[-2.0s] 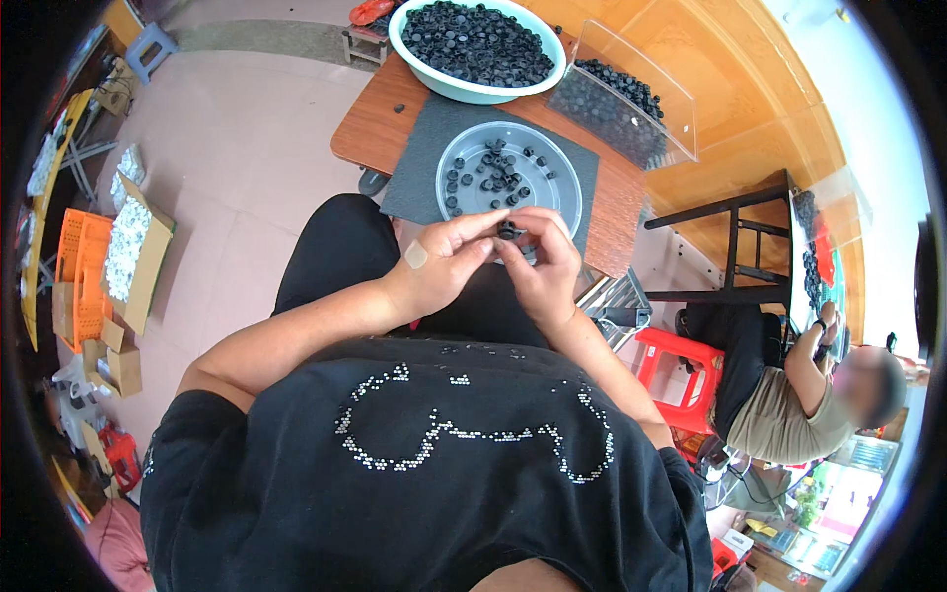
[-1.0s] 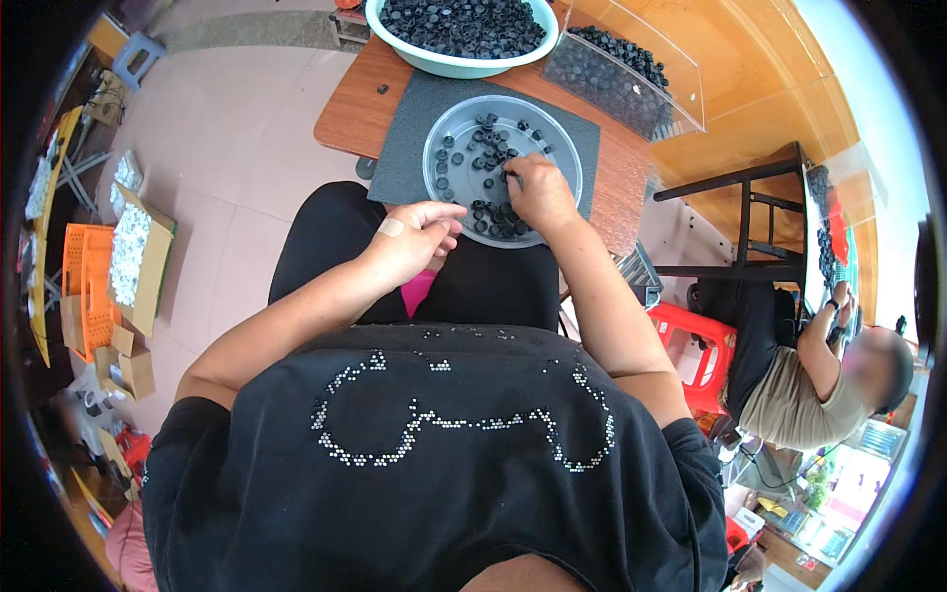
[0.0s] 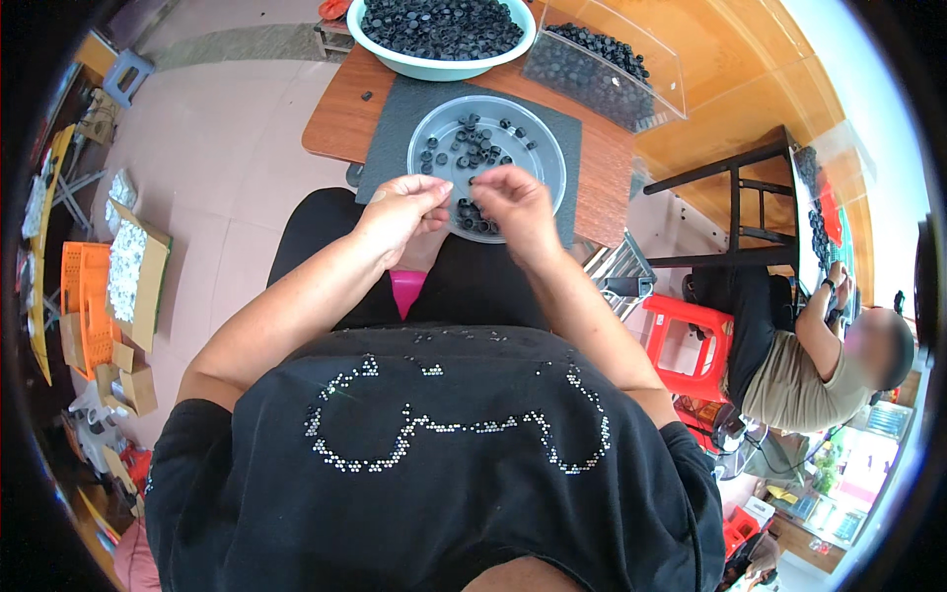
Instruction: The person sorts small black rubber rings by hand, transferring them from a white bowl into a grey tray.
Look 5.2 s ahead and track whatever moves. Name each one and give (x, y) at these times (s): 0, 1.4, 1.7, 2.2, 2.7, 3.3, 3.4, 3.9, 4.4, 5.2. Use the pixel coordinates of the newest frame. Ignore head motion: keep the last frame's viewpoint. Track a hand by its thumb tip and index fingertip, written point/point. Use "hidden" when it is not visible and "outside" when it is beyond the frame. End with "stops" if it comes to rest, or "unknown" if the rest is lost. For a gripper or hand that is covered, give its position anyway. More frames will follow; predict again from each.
small black rubber ring: hidden hidden hidden hidden (453, 203) (465, 198) (468, 198) (473, 211) (403, 204) (376, 226)
left hand: (453, 183)/(459, 179) (450, 212)/(456, 208) (444, 214)/(448, 203) (442, 208)/(451, 203) (444, 193)/(457, 191) (459, 186)/(471, 184) (461, 186)/(472, 185) (465, 197)/(474, 200) (395, 191)/(405, 185) (371, 215)/(383, 216)
right hand: (482, 185)/(484, 178) (506, 212)/(506, 209) (511, 204)/(504, 201) (500, 205)/(500, 202) (479, 192)/(478, 188) (487, 192)/(487, 192) (488, 192)/(487, 192) (492, 188)/(488, 190) (548, 175)/(548, 165) (546, 202)/(542, 201)

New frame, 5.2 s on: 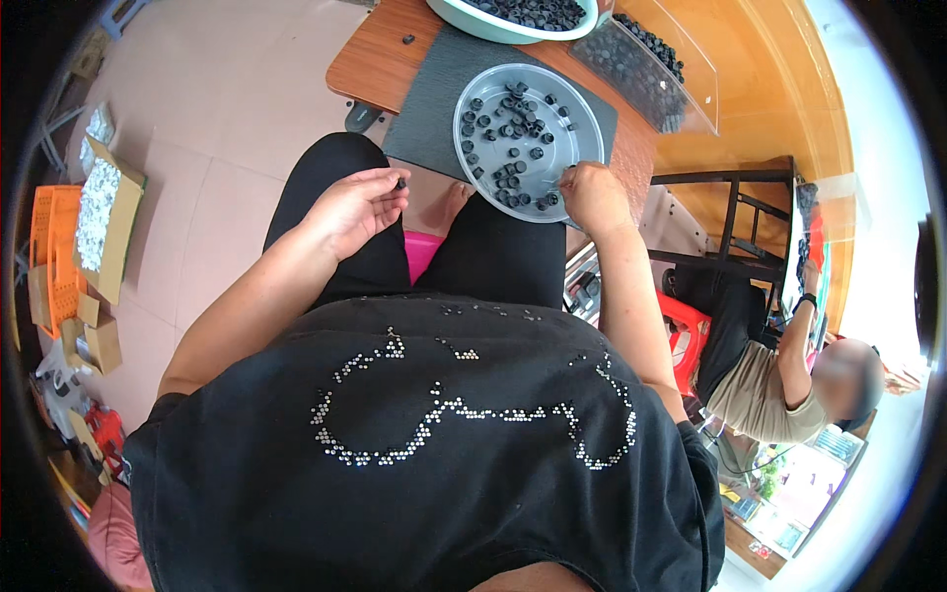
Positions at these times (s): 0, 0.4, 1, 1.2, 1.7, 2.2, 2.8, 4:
small black rubber ring: (401, 182) (402, 182) (402, 184) (403, 185) (408, 186) (409, 187) (430, 192) (444, 219)
left hand: (398, 170)/(409, 172) (397, 172)/(405, 168) (400, 175)/(408, 169) (401, 175)/(410, 170) (404, 176)/(414, 171) (404, 178)/(414, 172) (421, 184)/(440, 179) (439, 206)/(460, 201)
right hand: (576, 183)/(571, 181) (565, 184)/(564, 182) (570, 164)/(566, 157) (580, 152)/(576, 146) (570, 159)/(567, 155) (554, 165)/(552, 160) (487, 180)/(483, 174) (456, 221)/(453, 209)

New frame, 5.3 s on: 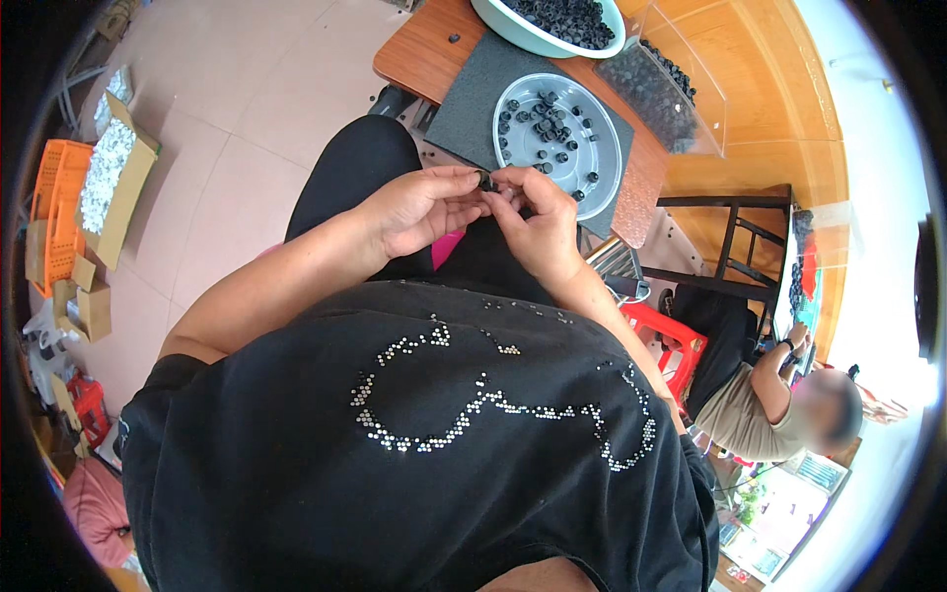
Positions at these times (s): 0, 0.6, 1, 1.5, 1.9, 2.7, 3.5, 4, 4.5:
left hand: (477, 168)/(495, 178) (484, 178)/(493, 177) (482, 173)/(500, 175) (484, 176)/(498, 170) (485, 175)/(500, 169) (486, 174)/(507, 178) (493, 185)/(505, 176) (490, 181)/(501, 172) (496, 188)/(508, 175)
right hand: (495, 193)/(499, 170) (504, 203)/(504, 180) (509, 201)/(509, 183) (505, 200)/(511, 188) (506, 198)/(513, 189) (505, 201)/(513, 174) (508, 200)/(517, 189) stops

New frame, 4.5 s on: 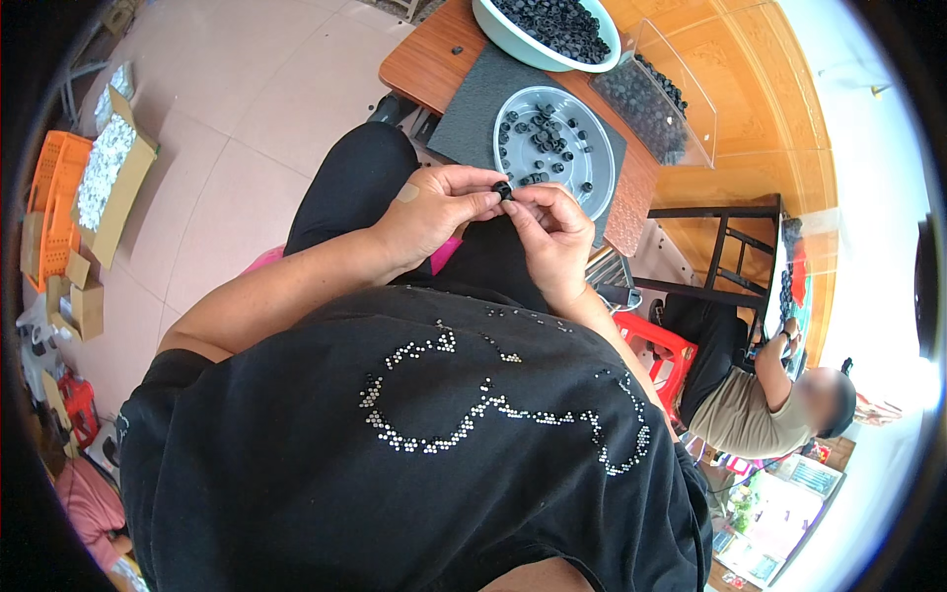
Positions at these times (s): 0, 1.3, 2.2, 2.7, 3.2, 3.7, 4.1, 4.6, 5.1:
small black rubber ring: hidden hidden hidden (535, 120) (472, 179) (469, 182) (466, 185) (473, 178) (487, 188)
left hand: (499, 193)/(509, 181) (492, 201)/(507, 183) (458, 186)/(472, 153) (451, 181)/(465, 159) (468, 179)/(480, 176) (462, 178)/(469, 177) (462, 176)/(464, 175) (469, 172)/(474, 174) (480, 181)/(496, 182)
right hand: (512, 202)/(519, 192) (501, 203)/(500, 194) (593, 145)/(596, 139) (546, 119)/(547, 113) (486, 182)/(483, 167) (587, 179)/(585, 179) (556, 191)/(559, 190) (551, 183)/(552, 175) (502, 177)/(502, 175)

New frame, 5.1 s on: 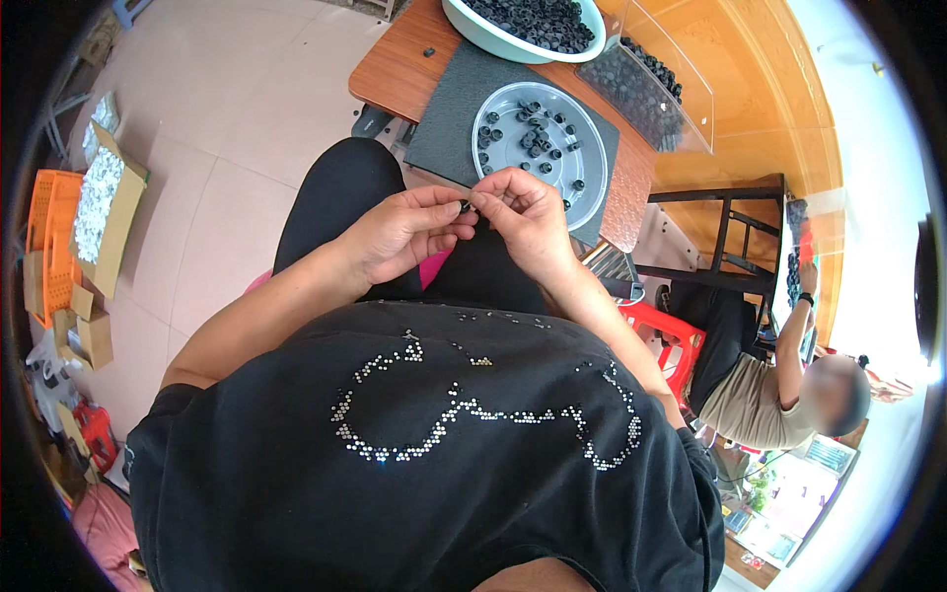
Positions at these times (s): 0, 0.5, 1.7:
left hand: (457, 199)/(474, 197) (459, 204)/(474, 203) (454, 202)/(470, 218)
right hand: (479, 193)/(479, 191) (483, 202)/(486, 200) (466, 220)/(467, 213)

